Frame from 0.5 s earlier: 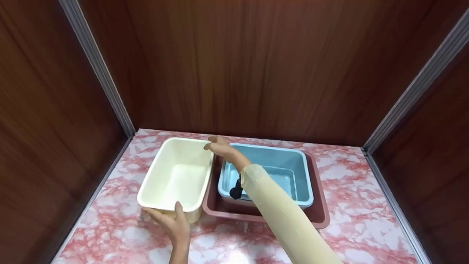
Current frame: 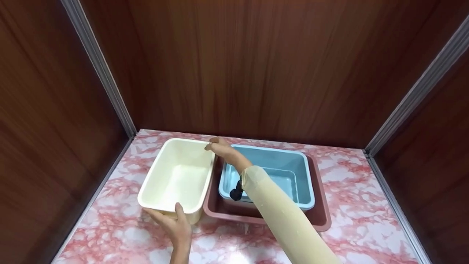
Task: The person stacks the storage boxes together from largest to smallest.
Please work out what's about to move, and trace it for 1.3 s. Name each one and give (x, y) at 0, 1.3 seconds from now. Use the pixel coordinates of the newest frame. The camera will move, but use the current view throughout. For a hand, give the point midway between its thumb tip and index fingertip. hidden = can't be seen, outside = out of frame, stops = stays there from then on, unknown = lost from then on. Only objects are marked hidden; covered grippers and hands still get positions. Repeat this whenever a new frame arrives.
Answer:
cream plastic storage box: (177, 179) (179, 149)
left hand: (164, 203) (152, 169)
right hand: (211, 142) (225, 123)

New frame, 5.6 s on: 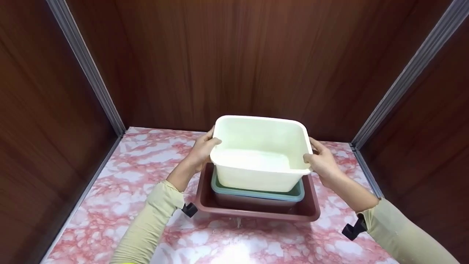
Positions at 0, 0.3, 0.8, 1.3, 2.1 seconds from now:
cream plastic storage box: (261, 153) (261, 156) (258, 159) (257, 161) (257, 164)
left hand: (223, 130) (223, 133) (222, 139) (223, 142) (223, 146)
right hand: (311, 146) (309, 150) (306, 155) (304, 159) (302, 163)

